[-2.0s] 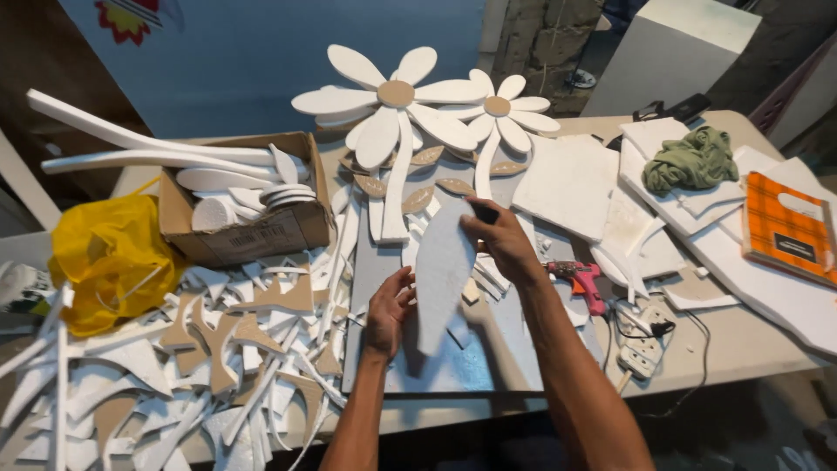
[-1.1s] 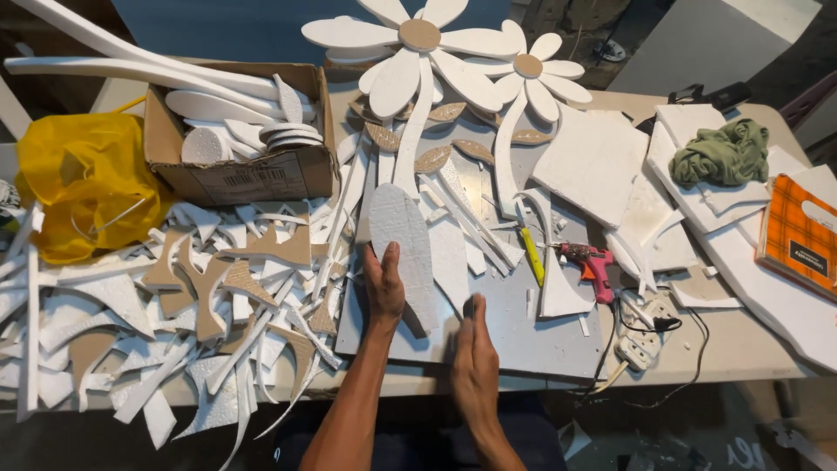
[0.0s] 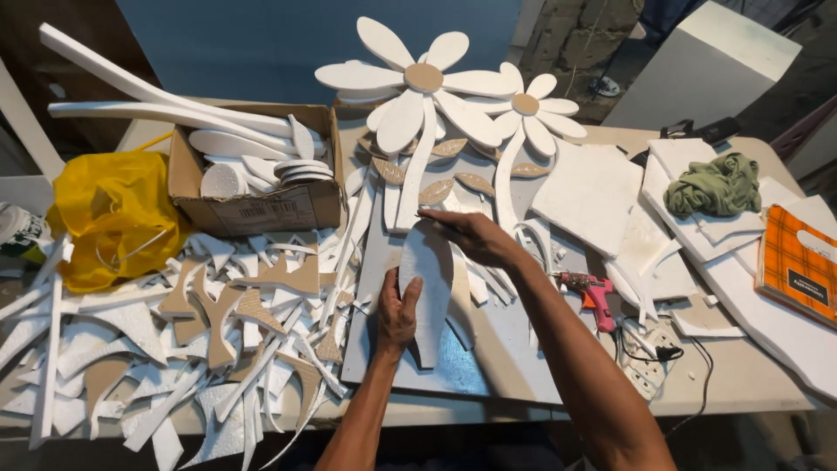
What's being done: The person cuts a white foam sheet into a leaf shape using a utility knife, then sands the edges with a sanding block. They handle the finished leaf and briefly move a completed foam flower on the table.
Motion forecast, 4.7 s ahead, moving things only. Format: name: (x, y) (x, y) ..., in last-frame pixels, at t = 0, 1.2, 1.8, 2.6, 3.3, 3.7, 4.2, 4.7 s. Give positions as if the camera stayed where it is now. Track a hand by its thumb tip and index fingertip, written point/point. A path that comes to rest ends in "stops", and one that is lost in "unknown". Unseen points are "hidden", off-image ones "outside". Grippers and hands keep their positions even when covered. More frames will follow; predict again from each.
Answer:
white foam leaf: (428, 285) (441, 272) (474, 232) (486, 233) (466, 224) (430, 290) stops
stack of white foam leaves: (462, 298) (462, 298) (468, 304) (465, 296) (448, 294) (446, 233) (426, 222) (443, 214)
black sanding block: (429, 215) (551, 292) stops
long thin foam offcut: (489, 275) (489, 275) (489, 275) (489, 275) (489, 275) (489, 275) (504, 189) (493, 188)
left hand: (423, 278)/(426, 269) (442, 268)/(434, 258) (457, 279)/(414, 254) (461, 269)/(435, 265) (427, 253)/(411, 254) (444, 251)/(394, 246) (432, 267)/(398, 251) (433, 267)/(406, 256)
right hand: (433, 227)/(419, 211) (479, 309)/(494, 287) (482, 266)/(487, 261) (482, 284)/(490, 267) (469, 259)/(472, 257) (460, 281)/(479, 241) (490, 224)/(494, 216) (478, 224)/(488, 218)

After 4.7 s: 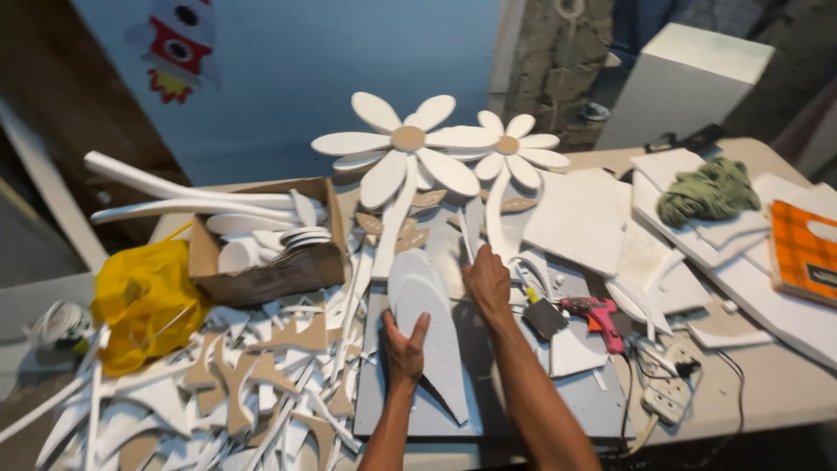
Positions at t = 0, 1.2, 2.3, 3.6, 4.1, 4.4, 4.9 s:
stack of white foam leaves: (416, 266) (430, 261) (435, 261) (437, 255) (435, 255) stops
black sanding block: (544, 318) (518, 285) (445, 303) (449, 291) stops
pink glue gun: (598, 317) (598, 317) (655, 314) (641, 328) stops
long thin foam offcut: (472, 233) (297, 302) stops
curved triangular foam offcut: (572, 351) (572, 351) (572, 351) (574, 327) (458, 218) (313, 353) (313, 353)
left hand: (429, 314)/(406, 306) (432, 310)/(396, 294) (430, 319)/(403, 294) (429, 309)/(406, 285) (430, 315)/(408, 292) (429, 314)/(406, 289) (430, 313)/(403, 289)
right hand: (471, 267)/(480, 260) (511, 293)/(518, 291) (646, 336)/(652, 340) (566, 336)/(581, 326) (451, 281)/(463, 276) (462, 281)/(462, 264) (520, 324)/(527, 320)

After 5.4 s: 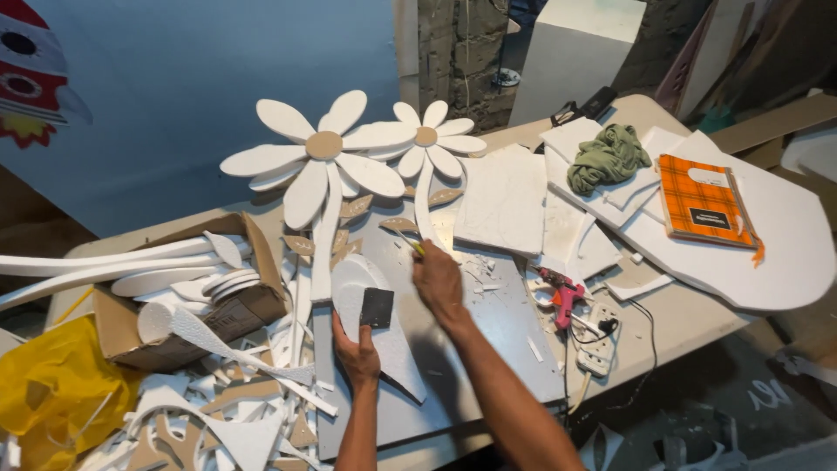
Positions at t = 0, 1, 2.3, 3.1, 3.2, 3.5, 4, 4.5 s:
yellow utility knife: (416, 247) (214, 390) hidden hidden hidden hidden hidden hidden
handful of small foam scraps: (483, 275) (483, 275) (469, 294) (464, 312) (460, 293) (473, 344) (432, 286) (438, 285)
right hand: (414, 257)/(416, 259) (209, 402)/(208, 391) (470, 290)/(466, 288) (464, 326)/(459, 314) (460, 306)/(453, 300) (481, 345)/(477, 339) (428, 291)/(428, 286) (434, 290)/(439, 285)

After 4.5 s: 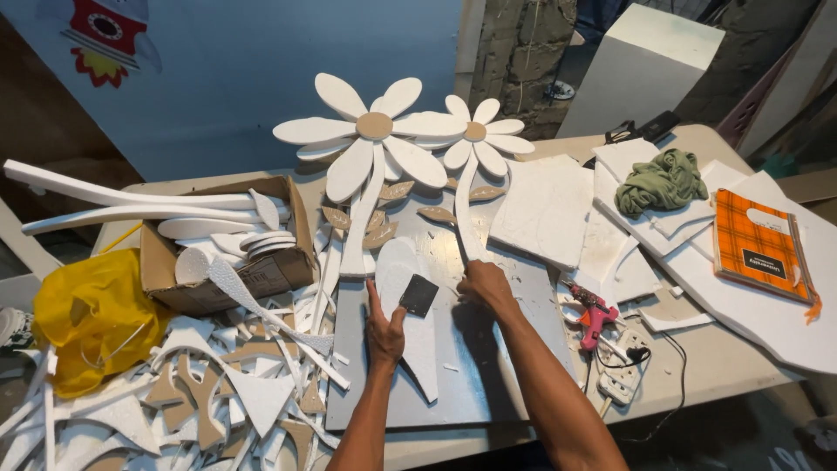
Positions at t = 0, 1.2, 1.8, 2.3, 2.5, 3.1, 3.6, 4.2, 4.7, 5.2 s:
white foam leaf: (412, 330) (410, 331) (414, 331) (394, 284) (424, 312) (453, 330) (511, 306) (529, 311) (538, 321) (538, 321)
stack of white foam leaves: (399, 253) (401, 254) (405, 251) (396, 248) (415, 248) (440, 255) (512, 247) (511, 295) (514, 308) (514, 308)
black sanding block: (418, 294) (417, 296) (418, 295) (422, 289) (423, 286) (451, 288) (525, 275) (538, 296) stops
yellow utility knife: hidden hidden hidden hidden (392, 254) (392, 254) (392, 254) (398, 261) (404, 269) (432, 287)
long thin foam offcut: (262, 311) (262, 311) (262, 311) (262, 311) (262, 311) (262, 311) (262, 311) (262, 311) (262, 311) (270, 271)
handful of small foam scraps: (468, 281) (165, 338) (143, 379) hidden hidden hidden hidden hidden hidden hidden
left hand: (403, 313)/(369, 280) (398, 308)/(371, 283) (400, 307)/(374, 282) (394, 301)/(371, 283) (407, 304)/(387, 281) (420, 282)/(426, 282) (163, 280)/(176, 295) (433, 302)/(411, 284) (354, 355)/(343, 330) (335, 340)/(327, 362)
right hand: (462, 286)/(467, 283) (166, 355)/(162, 344) (144, 373)/(155, 395) (386, 284)/(398, 262) (420, 287)/(460, 268) (444, 293)/(463, 265) (520, 276)/(537, 258) (547, 280)/(562, 261) (402, 300)/(399, 289) (439, 328)/(433, 316)

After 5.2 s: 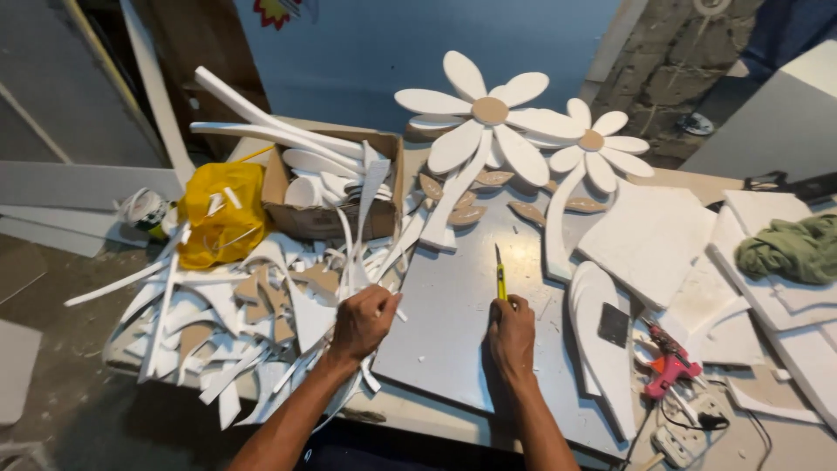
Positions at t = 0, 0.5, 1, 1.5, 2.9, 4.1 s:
white foam leaf: (604, 347) (604, 347) (604, 347) (604, 347) (666, 337) (658, 256)
black sanding block: (613, 324) (613, 324) (613, 324) (613, 324) (685, 310) (598, 286)
yellow utility knife: (501, 280) (511, 281) (512, 285) (515, 283) (511, 295) (511, 295)
large foam flower: (485, 128) (485, 128) (485, 128) (489, 130) (506, 216) (461, 146)
long thin foam offcut: (364, 216) (402, 255) hidden hidden hidden hidden
left hand: (401, 295)/(388, 313) (361, 277)/(384, 250) (414, 245)/(406, 226) (455, 230)/(429, 209) (486, 240)/(463, 212) (427, 187)/(424, 170)
right hand: (496, 321)/(493, 308) (506, 313)/(504, 303) (508, 312)/(505, 310) (502, 309)/(504, 300) (669, 339)/(689, 337) (688, 278)/(697, 283)

